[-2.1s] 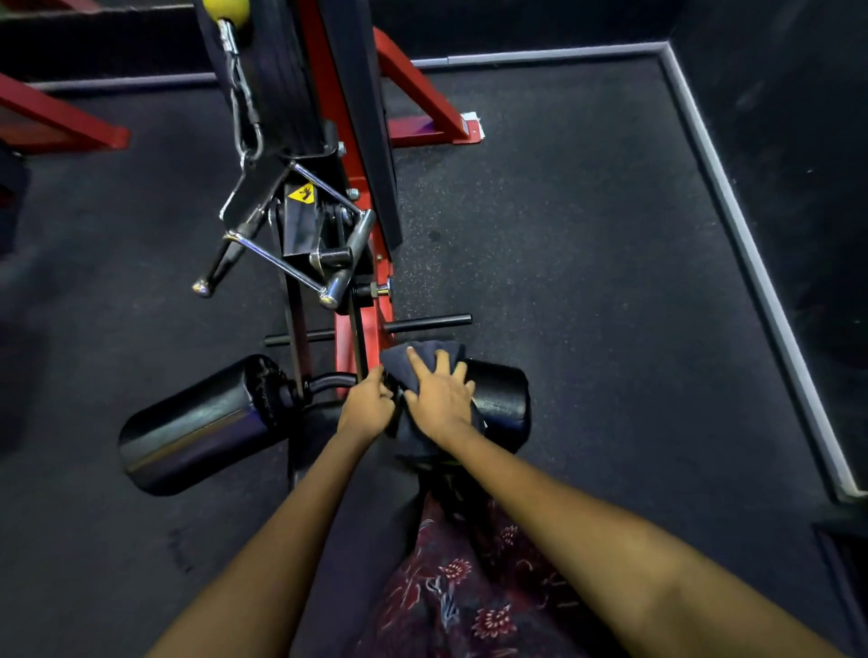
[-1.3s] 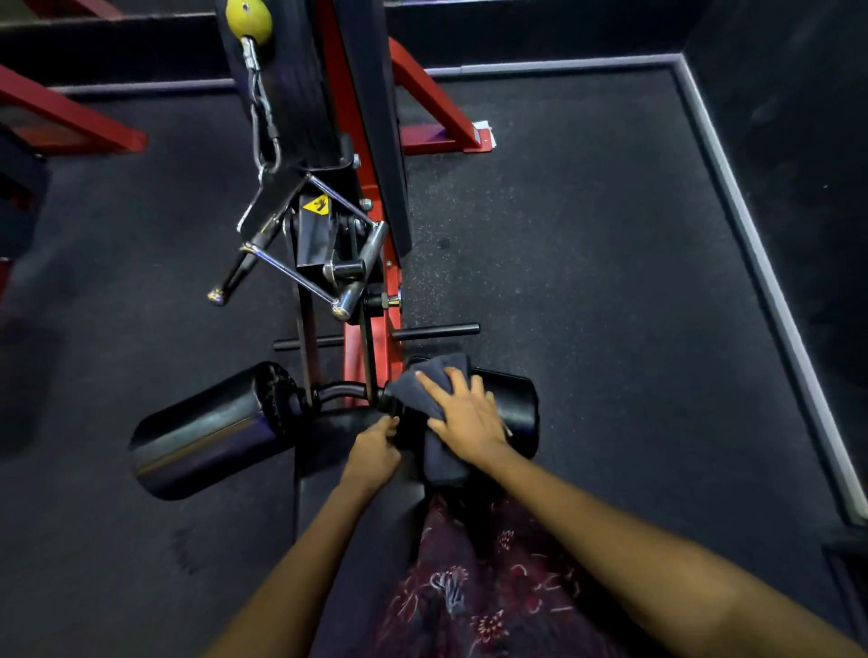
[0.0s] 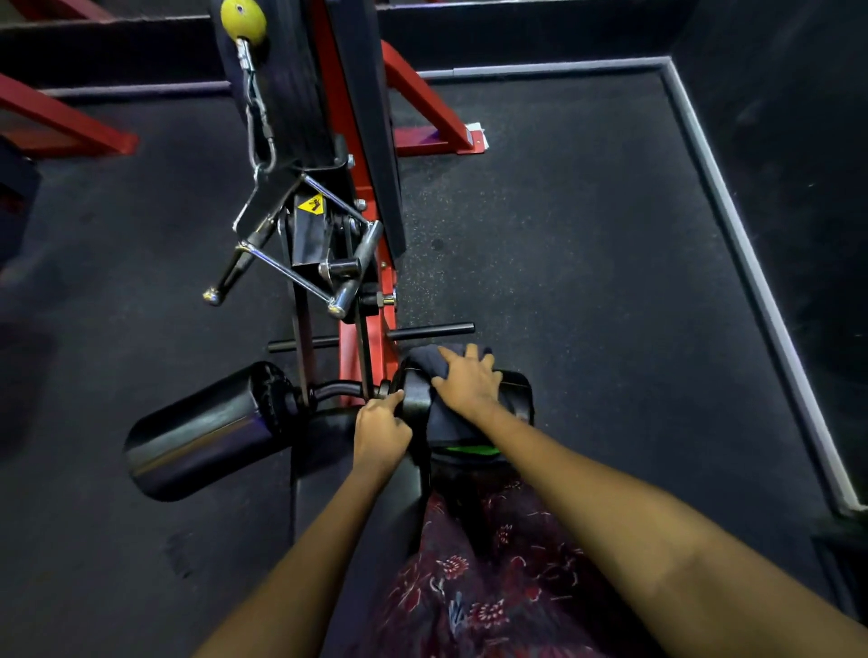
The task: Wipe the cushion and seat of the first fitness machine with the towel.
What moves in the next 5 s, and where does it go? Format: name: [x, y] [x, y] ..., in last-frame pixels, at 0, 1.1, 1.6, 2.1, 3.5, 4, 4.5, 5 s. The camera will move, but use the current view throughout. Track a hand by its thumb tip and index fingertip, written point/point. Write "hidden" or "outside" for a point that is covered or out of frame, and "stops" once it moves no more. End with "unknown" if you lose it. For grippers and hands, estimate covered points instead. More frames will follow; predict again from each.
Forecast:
dark grey towel with green trim: [456, 403] [525, 423] [461, 420] [457, 415] [460, 415] [519, 423] [531, 433] [470, 434]
left hand: [388, 426]/[396, 393] [422, 384]/[398, 379] [415, 396]/[400, 386] [398, 438]/[394, 418] [406, 417]/[406, 394] [396, 404]/[391, 390] [429, 381]/[418, 357] [404, 437]/[404, 409]
right hand: [435, 378]/[442, 347] [506, 393]/[513, 358] [448, 420]/[443, 369] [435, 393]/[443, 355] [435, 394]/[436, 353] [496, 387]/[502, 356] [513, 415]/[513, 372] [460, 441]/[447, 391]

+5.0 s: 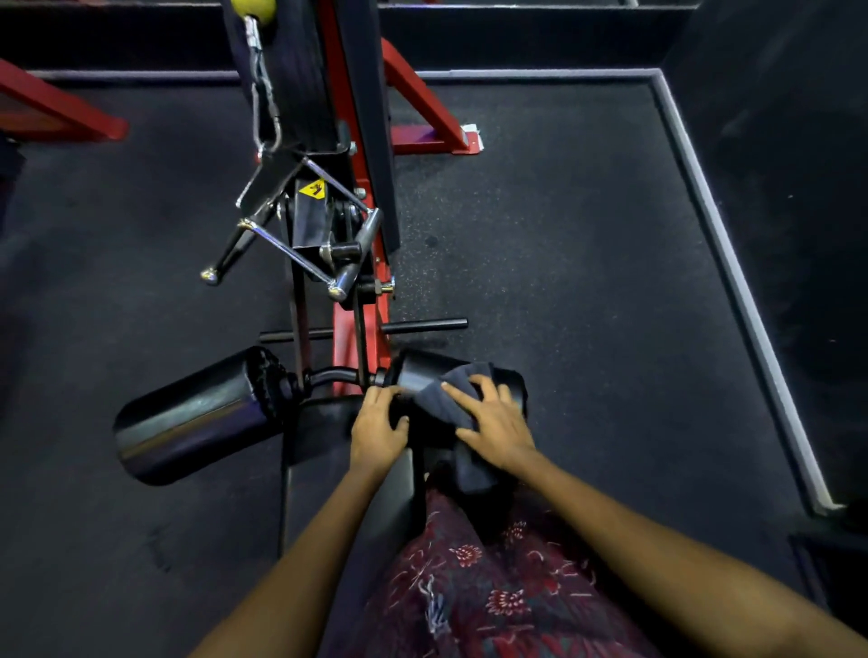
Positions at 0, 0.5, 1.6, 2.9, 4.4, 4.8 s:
dark grey towel with green trim: [468, 421] [456, 410] [500, 403] [517, 414] [507, 420] [508, 411]
left hand: [402, 422]/[402, 395] [405, 384]/[399, 357] [411, 413]/[396, 391] [412, 386]/[395, 368] [448, 427]/[460, 353] [454, 422]/[462, 347]
right hand: [458, 427]/[446, 378] [445, 408]/[440, 360] [478, 371]/[486, 346] [504, 369]/[513, 347] [506, 405]/[523, 368] [516, 362]/[519, 353]

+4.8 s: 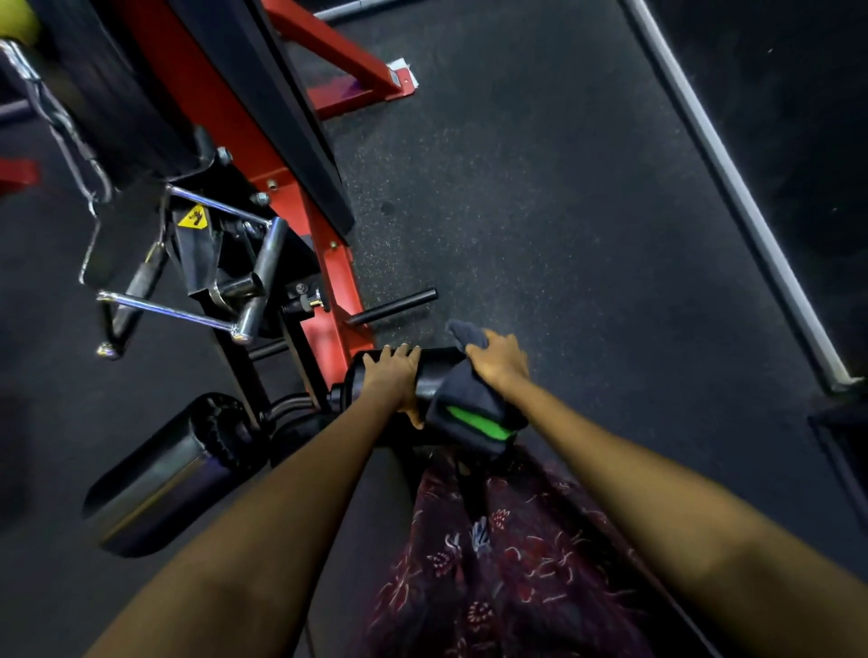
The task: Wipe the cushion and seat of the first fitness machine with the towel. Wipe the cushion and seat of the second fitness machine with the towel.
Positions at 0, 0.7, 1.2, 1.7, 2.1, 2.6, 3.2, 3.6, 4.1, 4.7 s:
dark grey towel with green trim: [476, 397] [387, 371] [276, 446] outside outside outside outside outside hidden hidden
left hand: [419, 427]/[414, 342] [380, 344]/[386, 336] [217, 450]/[230, 432] outside outside outside outside outside unknown
right hand: [472, 346]/[477, 332] [387, 323]/[401, 287] [275, 423]/[266, 416] outside outside outside outside outside unknown

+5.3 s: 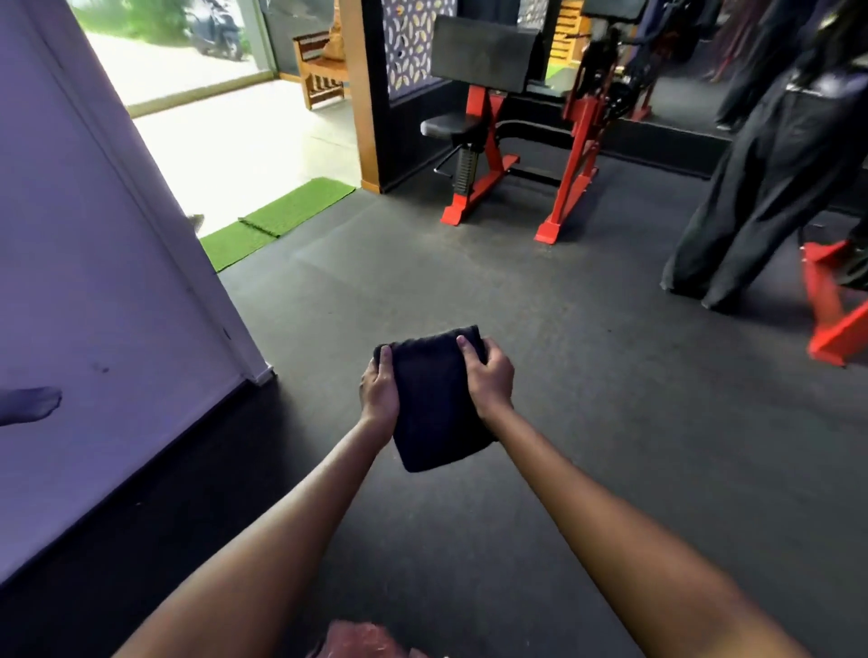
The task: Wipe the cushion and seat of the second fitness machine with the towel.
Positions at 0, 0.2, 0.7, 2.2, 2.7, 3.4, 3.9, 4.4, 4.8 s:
dark grey towel with green trim: [435, 397] [429, 339] [415, 204] [425, 79] [440, 36] [430, 6] [451, 20] [485, 31] [510, 25]
left hand: [383, 347]/[395, 350] [389, 290]/[404, 306] [395, 182]/[397, 190] [421, 78]/[420, 68] [434, 31]/[434, 23] [422, 6]/outside [443, 18]/[447, 9] [477, 32]/[484, 25] [505, 27]/[514, 19]
right hand: [461, 338]/[464, 358] [450, 282]/[452, 299] [422, 186]/[429, 183] [434, 77]/[441, 71] [449, 34]/[456, 29] [438, 5]/[442, 0] [458, 19]/[465, 17] [489, 31]/[498, 31] [512, 23]/[522, 21]

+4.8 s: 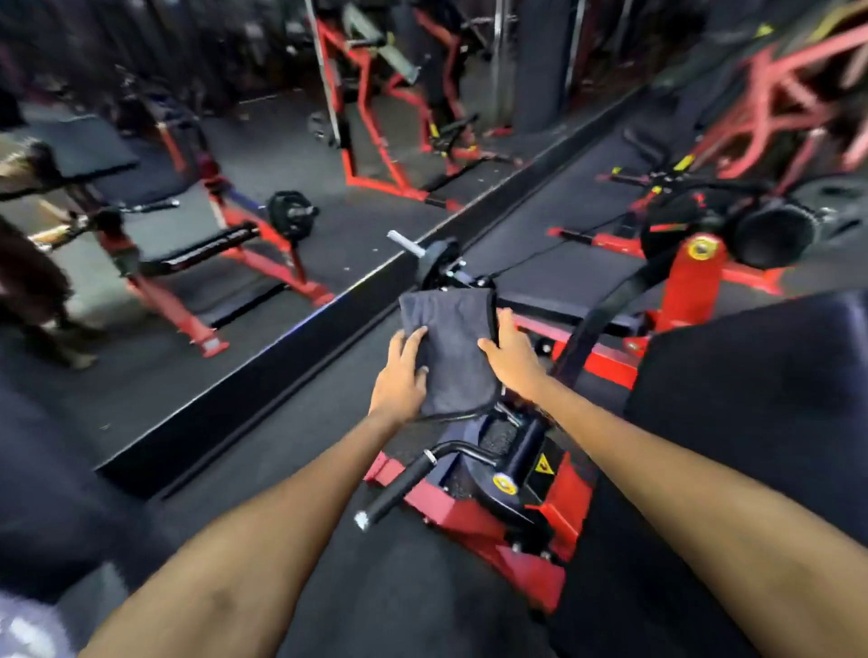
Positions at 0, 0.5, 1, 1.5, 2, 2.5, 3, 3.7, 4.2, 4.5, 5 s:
dark grey towel with green trim: [452, 353] [643, 343] [818, 390] [813, 390] [778, 405] [813, 405] [856, 375] [787, 364] [793, 353] [836, 329] [826, 330]
left hand: [421, 371]/[422, 330] [610, 350]/[618, 310] [788, 383]/[790, 353] [732, 352]/[722, 322] [716, 366]/[728, 334] [715, 363]/[715, 331] [707, 353]/[712, 335] [705, 350]/[710, 334] [705, 351]/[709, 332] [705, 353]/[711, 334] [708, 361]/[713, 339]
right hand: [481, 342]/[497, 314] [694, 319]/[719, 307] [864, 362]/outside [751, 363]/[811, 324] [720, 409]/[759, 375] [760, 401]/[800, 364] [811, 351]/[865, 319] [743, 352]/[772, 317] [760, 331]/[782, 296] [800, 307]/[842, 278] [791, 318]/[826, 284]

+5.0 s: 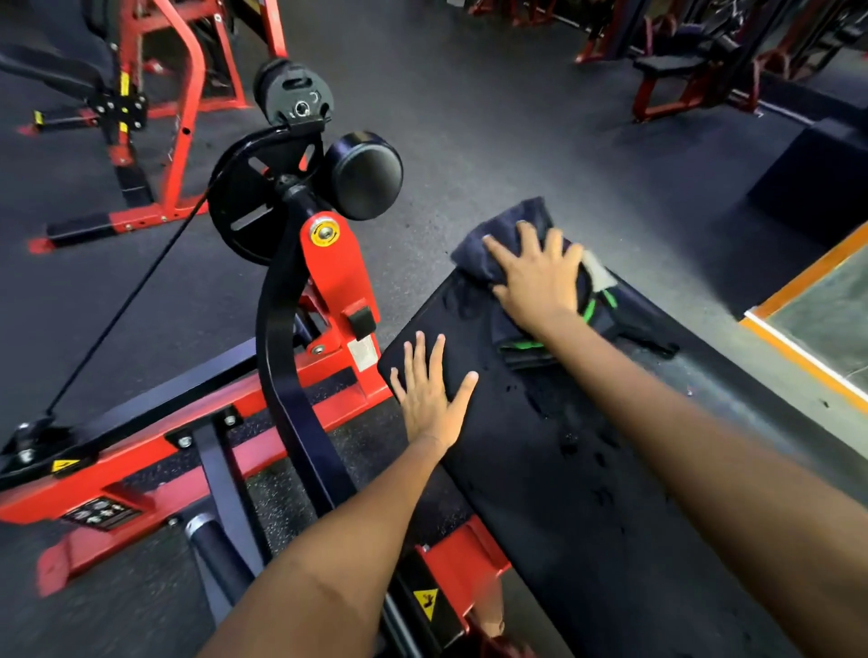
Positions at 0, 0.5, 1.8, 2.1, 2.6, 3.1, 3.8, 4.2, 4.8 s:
dark grey towel with green trim: [529, 282] [508, 296] [473, 370] [450, 407] [464, 429] [481, 439] [515, 380] [523, 426] [521, 457]
left hand: [471, 372]/[438, 335] [470, 370]/[438, 334] [376, 313]/[394, 326] [376, 308]/[397, 327] [391, 316]/[399, 329] [406, 334]/[397, 328] [418, 341]/[401, 332] [420, 343]/[401, 333] [437, 360]/[403, 339]
right hand: [496, 285]/[492, 235] [475, 301]/[470, 252] [440, 361]/[427, 319] [413, 411]/[392, 377] [421, 443]/[396, 407] [440, 450]/[415, 414] [477, 370]/[467, 331] [486, 420]/[473, 376] [480, 454]/[465, 407]

